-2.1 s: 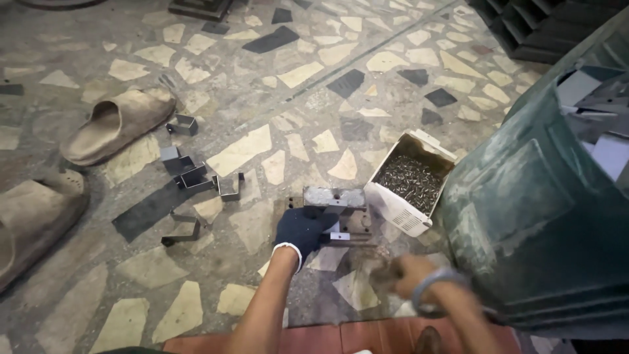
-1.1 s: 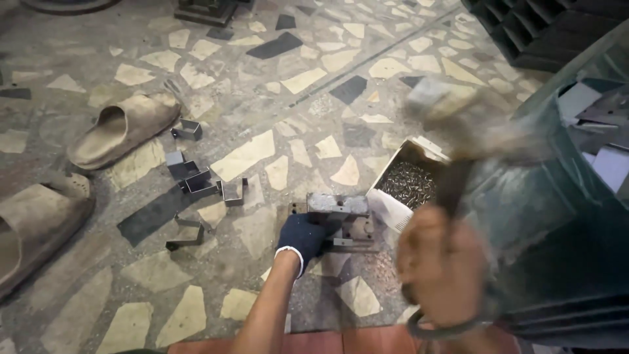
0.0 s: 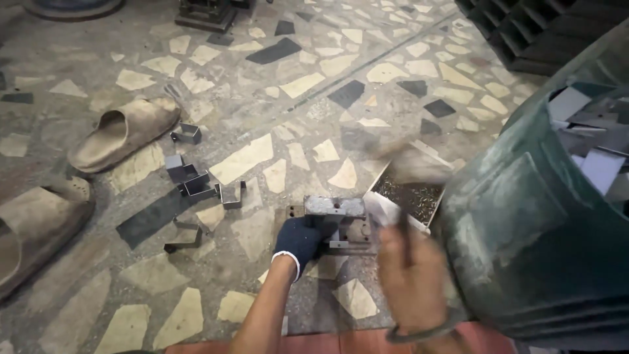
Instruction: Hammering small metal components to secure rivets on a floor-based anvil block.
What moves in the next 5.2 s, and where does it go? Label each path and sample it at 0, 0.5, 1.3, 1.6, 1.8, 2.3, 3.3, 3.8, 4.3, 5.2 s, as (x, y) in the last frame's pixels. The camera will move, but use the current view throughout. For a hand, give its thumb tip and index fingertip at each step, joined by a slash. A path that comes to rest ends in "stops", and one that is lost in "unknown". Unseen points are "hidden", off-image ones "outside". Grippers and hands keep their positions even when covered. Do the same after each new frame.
hammer with dark handle: (403, 197) (386, 271) (379, 292) stops
grey U-shaped metal bracket: (336, 232) (342, 229) (348, 241) (334, 235) (336, 237) (336, 242) (333, 236) (333, 243) (338, 242) (341, 232)
left hand: (334, 225)/(330, 235) (334, 231)/(333, 228) (341, 232)/(347, 238) (335, 231)/(335, 240) (340, 229)/(337, 235) (338, 233)/(338, 232) (336, 234)/(335, 239) (333, 234)/(330, 245) (338, 233)/(332, 244) (341, 223)/(339, 230)
right hand: (394, 233)/(390, 248) (402, 290)/(418, 282) (371, 235)/(365, 225) (360, 189)/(366, 187) (378, 192)/(389, 193) (395, 195)/(397, 202) (356, 213)/(357, 204) (344, 216)/(341, 202) (356, 219)/(351, 207) (346, 219)/(345, 207)

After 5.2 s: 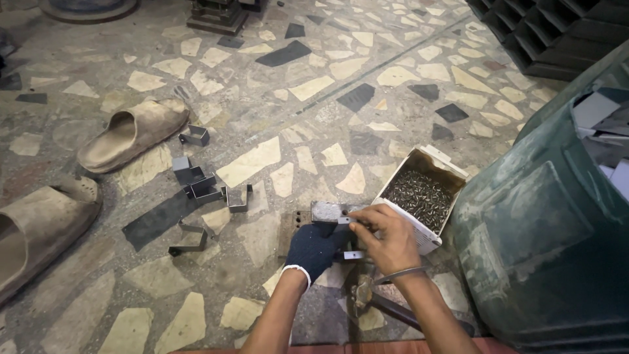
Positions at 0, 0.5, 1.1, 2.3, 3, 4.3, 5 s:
hammer with dark handle: (388, 305) (388, 305) (397, 252) (565, 150) (406, 282) (395, 308) (395, 308)
grey U-shaped metal bracket: (348, 239) (345, 239) (346, 237) (347, 240) (346, 239) (166, 193) (166, 193)
left hand: (348, 230)/(345, 237) (344, 235)/(341, 236) (345, 233)/(343, 232) (345, 235)/(344, 239) (342, 238)/(341, 242) (350, 223)/(360, 221) (365, 288)/(353, 271)
right hand: (353, 226)/(351, 214) (366, 226)/(372, 223) (398, 270)/(403, 277) (485, 228)/(471, 237) (427, 315)/(439, 298) (412, 249)/(413, 249) (400, 199)/(406, 209)

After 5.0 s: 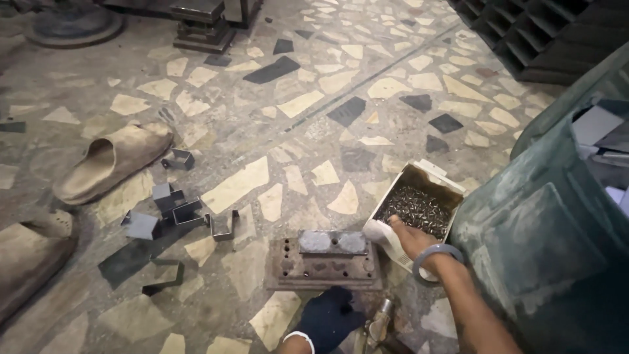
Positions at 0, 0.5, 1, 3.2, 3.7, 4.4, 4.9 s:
grey U-shaped metal bracket: (619, 200) (619, 200) (619, 200) outside (358, 277) (329, 267) (332, 268)
left hand: (361, 319)/(348, 299) (360, 314)/(348, 294) (344, 290)/(345, 293) (360, 297)/(361, 307) (357, 297)/(362, 259) (330, 256)/(335, 273) (332, 258)/(332, 278)
right hand: (394, 220)/(403, 228) (435, 223)/(432, 215) (364, 235)/(359, 233) outside (370, 255)/(367, 251) (344, 254)/(342, 242) (346, 255)/(343, 244)

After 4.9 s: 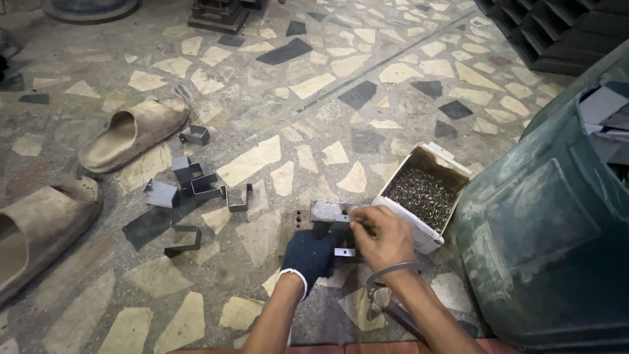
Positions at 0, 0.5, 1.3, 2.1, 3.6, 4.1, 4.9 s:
hammer with dark handle: (395, 310) (395, 310) (437, 215) (377, 235) (419, 305) stops
grey U-shaped metal bracket: (342, 236) (340, 237) (341, 235) (341, 235) (346, 238) (353, 259) (334, 235)
left hand: (341, 229)/(340, 248) (339, 231)/(339, 250) (340, 230)/(337, 250) (339, 233)/(336, 250) (351, 247)/(356, 248) (353, 250)/(364, 246) (331, 234)/(337, 245)
right hand: (355, 224)/(352, 215) (365, 237)/(368, 230) (421, 257)/(415, 253) (387, 260)/(402, 248) (352, 246)/(363, 248) (362, 243)/(359, 228) (406, 202)/(409, 211)

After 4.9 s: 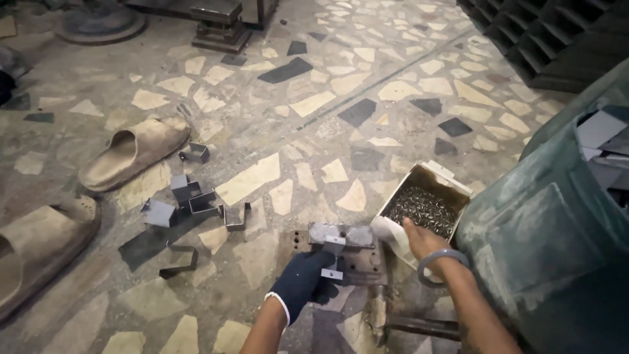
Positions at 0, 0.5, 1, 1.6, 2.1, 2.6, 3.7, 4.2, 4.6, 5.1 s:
grey U-shaped metal bracket: (333, 258) (343, 275) (335, 291) (328, 291) (326, 282) (328, 277) (330, 275) (333, 276) (334, 275) (333, 269)
left hand: (330, 255)/(337, 267) (335, 261)/(343, 266) (336, 265)/(345, 268) (336, 267)/(347, 270) (338, 263)/(345, 270) (342, 253)/(347, 272) (343, 254)/(348, 270) (345, 254)/(349, 272) (345, 256)/(347, 270) (344, 257)/(343, 271)
right hand: (408, 222)/(412, 230) (440, 226)/(443, 222) (378, 230)/(374, 222) (346, 249)/(343, 242) (356, 249)/(357, 231) (350, 250)/(349, 238) (349, 251)/(348, 240) (350, 251)/(349, 241) (350, 251)/(351, 240) (418, 325)/(414, 314)

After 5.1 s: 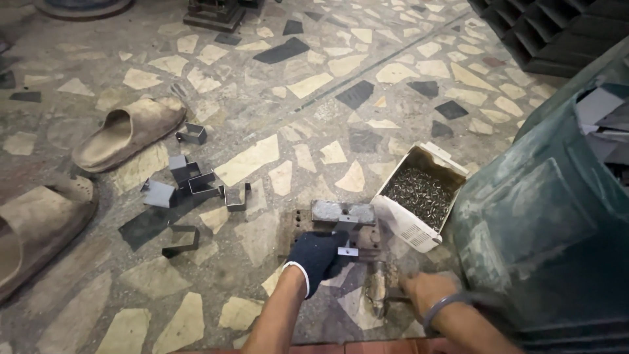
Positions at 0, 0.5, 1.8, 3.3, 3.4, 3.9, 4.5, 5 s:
hammer with dark handle: (405, 294) (411, 204) (389, 237) (405, 299) stops
grey U-shaped metal bracket: (345, 236) (346, 237) (343, 238) (258, 194) (205, 193) stops
left hand: (344, 234)/(344, 247) (341, 234)/(342, 248) (344, 234)/(344, 252) (278, 196)/(312, 190) (259, 191)/(298, 183) (330, 214)/(315, 204) (331, 215)/(315, 204) (330, 212)/(311, 200)
right hand: (413, 297)/(409, 288) (400, 249)/(411, 253) (384, 273)/(400, 289) (388, 262)/(394, 259) (388, 250)/(394, 248) (384, 209)/(403, 211) (425, 207)/(424, 202) (388, 213)/(388, 216)

